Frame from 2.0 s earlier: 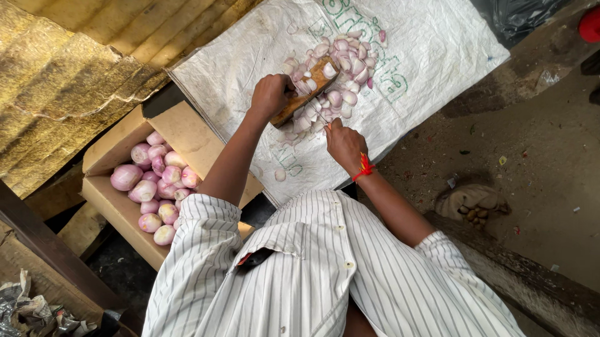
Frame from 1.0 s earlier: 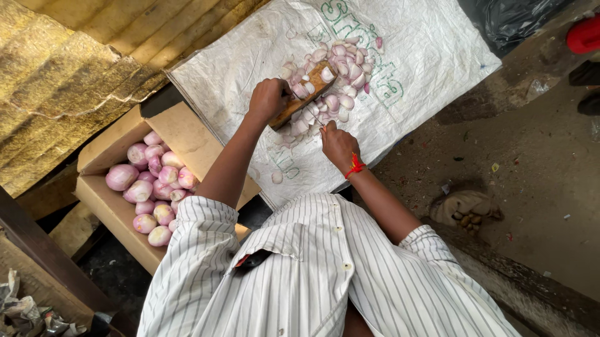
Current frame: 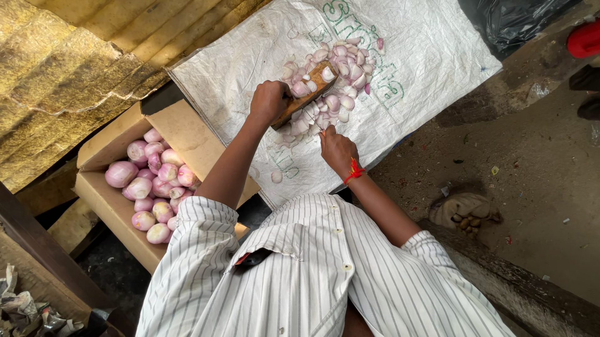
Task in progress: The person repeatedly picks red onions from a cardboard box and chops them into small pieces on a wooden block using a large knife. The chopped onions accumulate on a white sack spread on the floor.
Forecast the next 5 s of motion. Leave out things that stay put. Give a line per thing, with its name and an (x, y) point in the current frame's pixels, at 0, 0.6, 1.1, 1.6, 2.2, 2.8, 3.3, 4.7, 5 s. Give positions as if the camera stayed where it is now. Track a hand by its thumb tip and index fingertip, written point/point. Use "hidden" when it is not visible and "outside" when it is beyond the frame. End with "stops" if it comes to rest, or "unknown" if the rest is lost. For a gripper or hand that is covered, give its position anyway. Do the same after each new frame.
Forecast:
large knife with orange handle: (308, 112) (294, 128) (335, 72) (323, 102) (372, 115) (380, 126) (327, 116) (305, 108) (307, 113)
peeled red onion half: (332, 103) (332, 103) (332, 103) (332, 103) (332, 97) (321, 106) (292, 99) stops
left hand: (287, 99)/(289, 97) (238, 96)/(241, 94) (265, 116)/(267, 111) (296, 87)/(302, 81) (328, 102)/(331, 97) (321, 106)/(322, 91) (296, 107)/(291, 84) (285, 101)/(285, 96) (287, 102)/(287, 98)
right hand: (320, 135)/(331, 137) (308, 146)/(318, 147) (345, 108)/(353, 112) (332, 126)/(338, 131) (369, 149)/(369, 156) (374, 155)/(372, 162) (333, 142)/(339, 146) (316, 130)/(326, 135) (317, 131)/(328, 135)

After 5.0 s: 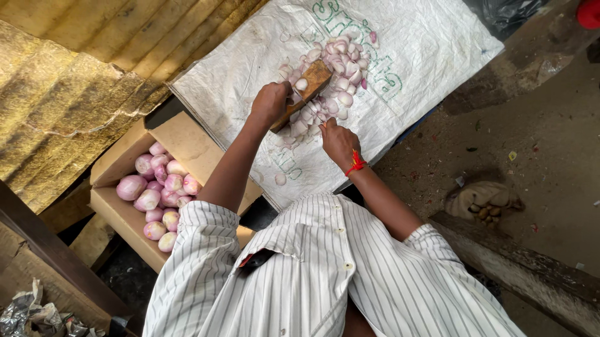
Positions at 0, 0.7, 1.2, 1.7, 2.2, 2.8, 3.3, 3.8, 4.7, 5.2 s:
large knife with orange handle: (308, 108) (310, 107) (308, 106) (306, 104) (302, 104) (304, 105) (303, 107) (301, 106) (303, 91) (308, 97)
left hand: (288, 98)/(288, 95) (284, 96)/(287, 93) (285, 98)/(286, 94) (287, 100)/(287, 96) (287, 100)/(287, 96) (286, 98)/(286, 95) (286, 99)/(286, 96) (288, 100)/(287, 97) (284, 99)/(282, 95) (261, 137)/(259, 135)

